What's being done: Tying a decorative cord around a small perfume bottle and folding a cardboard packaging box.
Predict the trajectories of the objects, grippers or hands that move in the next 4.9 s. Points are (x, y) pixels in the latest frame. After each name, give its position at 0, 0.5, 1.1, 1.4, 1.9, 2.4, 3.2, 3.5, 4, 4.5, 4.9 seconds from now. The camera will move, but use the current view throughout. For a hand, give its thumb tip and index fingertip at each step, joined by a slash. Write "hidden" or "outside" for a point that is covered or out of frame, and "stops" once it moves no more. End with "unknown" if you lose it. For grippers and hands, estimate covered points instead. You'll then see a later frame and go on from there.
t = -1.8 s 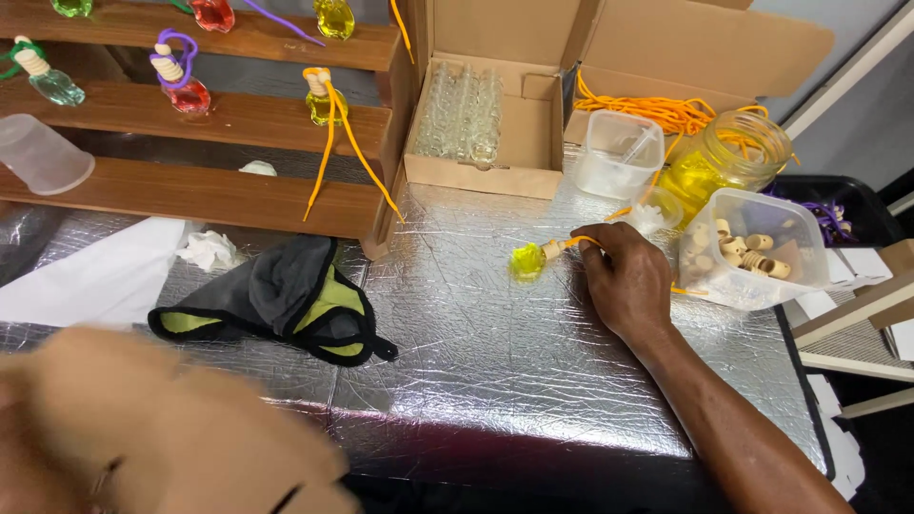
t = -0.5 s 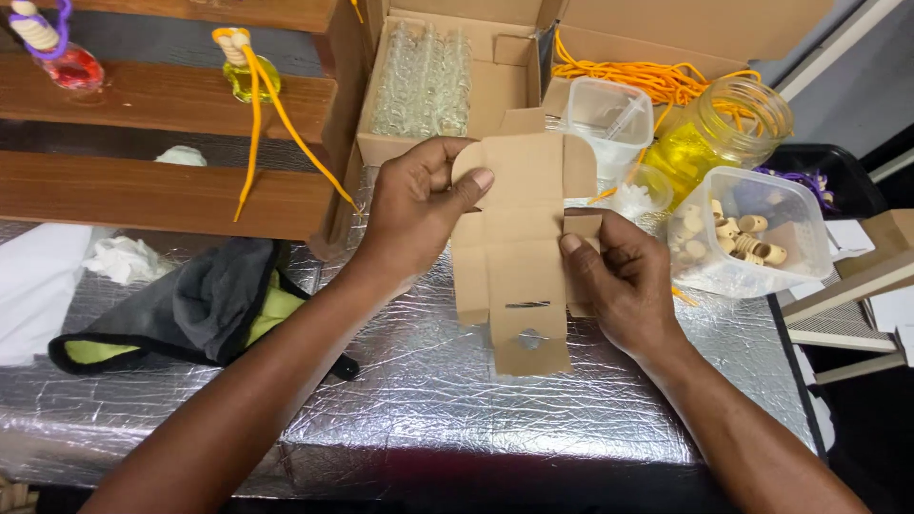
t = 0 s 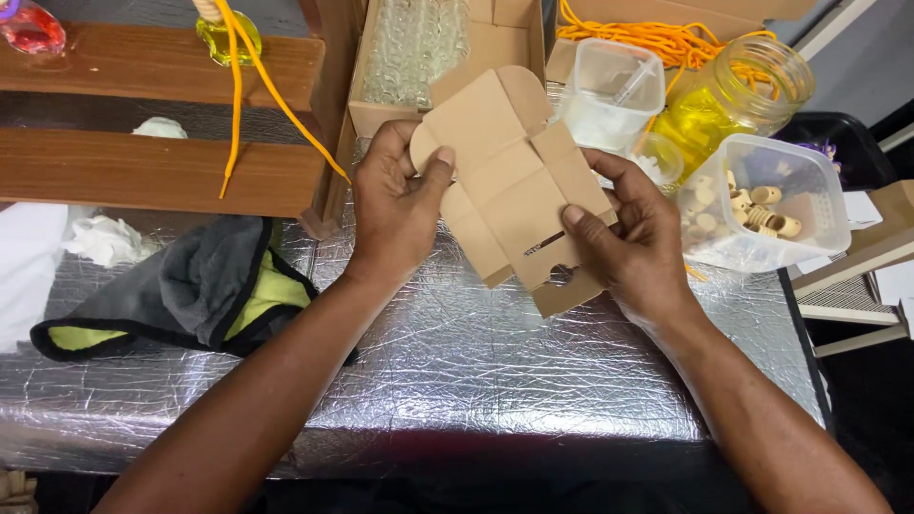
small brown die-cut cardboard box: (511, 188) (512, 196) (499, 162) (501, 246) (504, 214) (501, 228) (501, 253) (493, 269) (501, 266) (499, 267) (495, 279)
left hand: (440, 149)/(437, 131) (445, 145)/(433, 112) (418, 145)/(386, 107) (431, 129)/(447, 117) (481, 180)/(484, 171) (462, 195)/(475, 145) (495, 203)/(506, 164) (490, 192)/(507, 162) (506, 196)/(529, 190) (502, 207)/(516, 158) (506, 205)/(518, 180)
right hand: (570, 210)/(577, 153) (583, 192)/(565, 154) (573, 217)/(578, 158) (583, 216)/(566, 164) (577, 214)/(569, 157) (585, 206)/(566, 164) (550, 229)/(567, 155) (551, 240)/(541, 186) (559, 233)/(566, 161) (563, 227)/(552, 177) (557, 227)/(536, 198)

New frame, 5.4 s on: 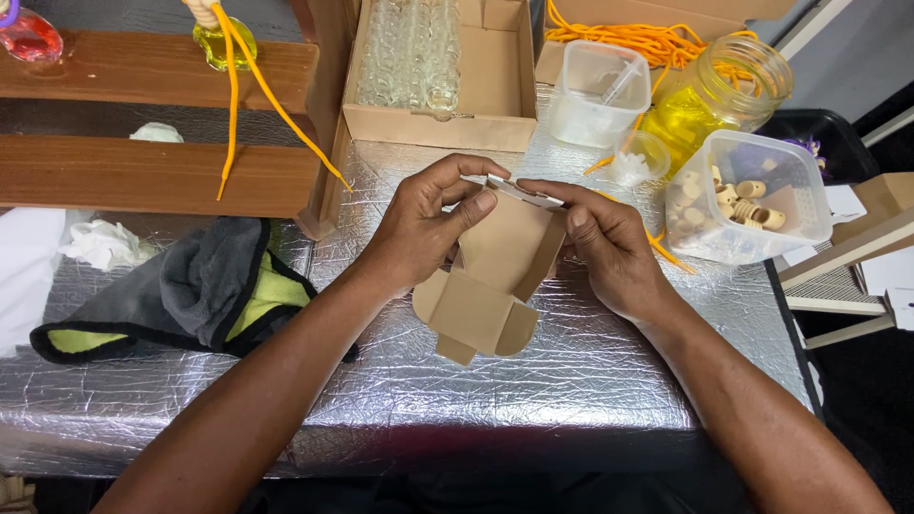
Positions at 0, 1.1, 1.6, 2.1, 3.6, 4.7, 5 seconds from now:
small brown die-cut cardboard box: (490, 268) (509, 263) (505, 255) (508, 257) (506, 269) (497, 269) (496, 270)
left hand: (490, 197)/(501, 173) (496, 199)/(487, 167) (486, 191)/(478, 159) (484, 190)/(480, 162) (483, 197)/(485, 172) stops
right hand: (577, 206)/(534, 184) (574, 204)/(542, 165) (559, 211)/(541, 160) (567, 202)/(550, 158) (576, 189)/(556, 190) (561, 202)/(551, 209) (562, 202)/(550, 209)

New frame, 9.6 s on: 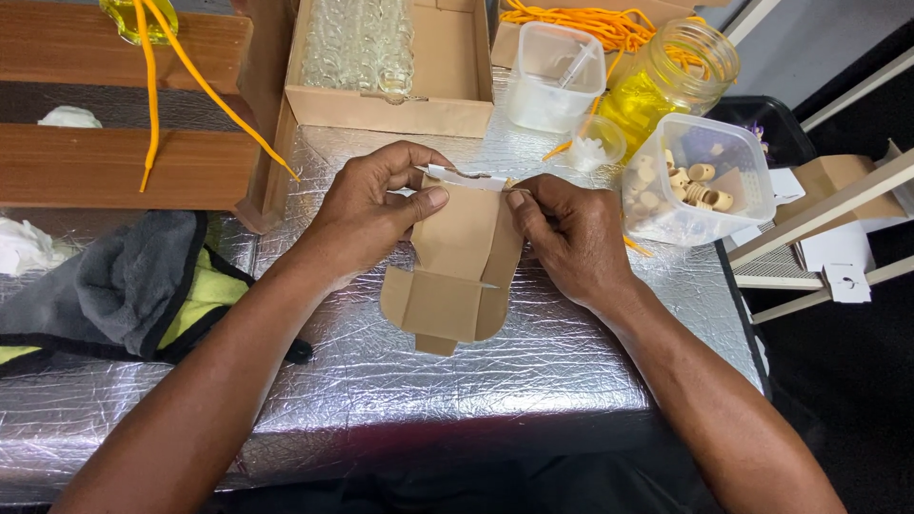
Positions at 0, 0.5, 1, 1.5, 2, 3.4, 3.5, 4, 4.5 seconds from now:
small brown die-cut cardboard box: (453, 260) (449, 261) (444, 265) (438, 278) (450, 269) (442, 282) stops
left hand: (440, 192)/(446, 164) (440, 192)/(446, 165) (431, 197)/(443, 171) (437, 212)/(450, 191) (428, 198)/(441, 183) (443, 190)/(464, 194) (439, 190)/(459, 195) (436, 187)/(447, 194) (435, 179)/(454, 186)
right hand: (521, 193)/(509, 204) (517, 195)/(506, 205) (514, 200)/(504, 206) (502, 216)/(494, 218) (512, 200)/(502, 206) (513, 202)/(484, 200) (517, 201)/(486, 201) (514, 195)/(484, 217) (508, 191)/(477, 197)

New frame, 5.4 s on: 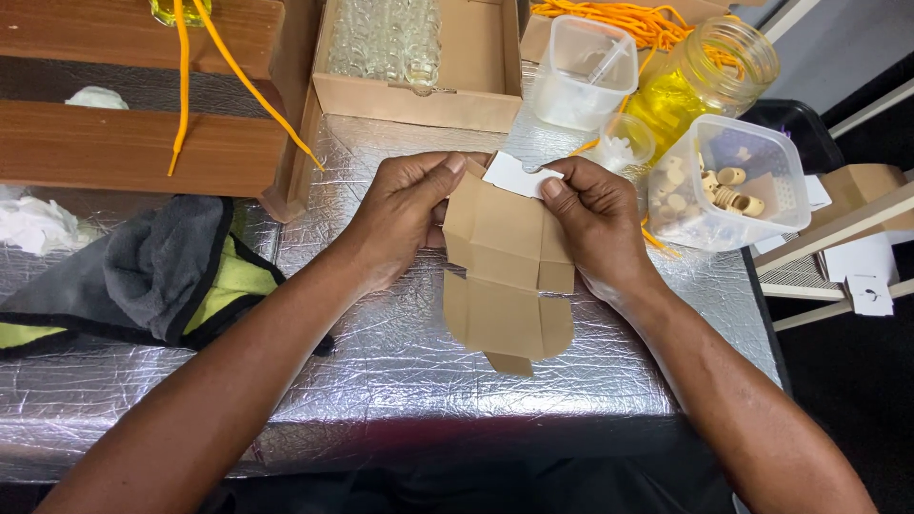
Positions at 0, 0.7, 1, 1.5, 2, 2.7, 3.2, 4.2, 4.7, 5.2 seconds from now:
small brown die-cut cardboard box: (508, 263) (502, 267) (501, 266) (497, 265) (491, 269) (481, 279) (475, 287) (481, 288) (494, 279) (496, 279)
left hand: (461, 159)/(492, 164) (458, 166)/(477, 190) (454, 166)/(477, 185) (457, 172)/(474, 186) (456, 173)/(471, 188) (453, 177)/(472, 190) (467, 183)/(485, 201) (481, 192)/(492, 166) (475, 169)/(495, 162) (472, 178)/(485, 168)
right hand: (546, 179)/(532, 185) (541, 183)/(528, 187) (542, 182)/(526, 187) (541, 183)/(525, 188) (528, 190)/(518, 162) (514, 213)/(515, 181) (507, 224)/(506, 191) (519, 200)/(504, 194) (533, 185)/(519, 179) (518, 207)/(518, 184)

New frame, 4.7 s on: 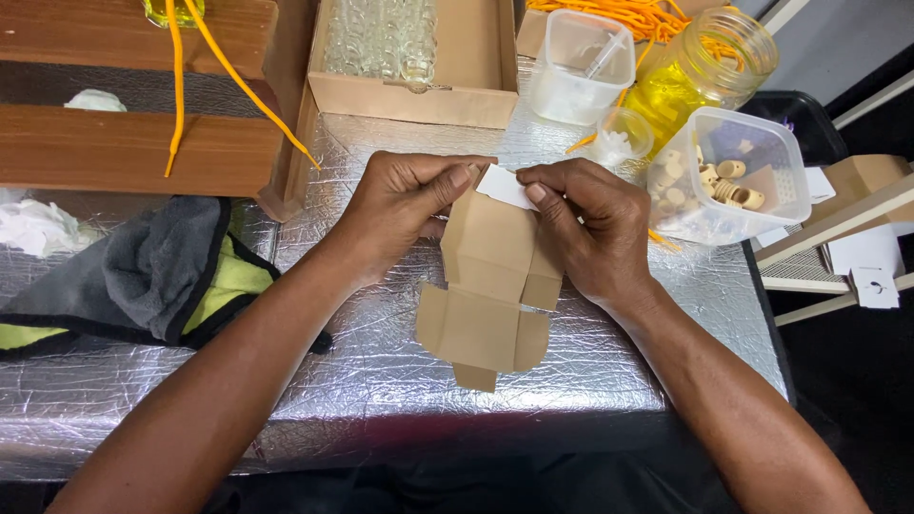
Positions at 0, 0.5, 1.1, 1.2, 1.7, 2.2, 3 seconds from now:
small brown die-cut cardboard box: (491, 277) (493, 277) (475, 273) (474, 266) (472, 267) (473, 266) (471, 275)
left hand: (471, 167)/(492, 159) (468, 176)/(482, 166) (483, 188)/(494, 173) (472, 191)/(491, 173) (463, 196)/(484, 170) (464, 194)/(487, 178) (478, 199)/(491, 184)
right hand: (529, 182)/(514, 176) (515, 205)/(514, 181) (514, 207)/(528, 187) (522, 196)/(525, 179) (530, 190)/(520, 179) (532, 190)/(522, 186) (512, 213)/(496, 190)

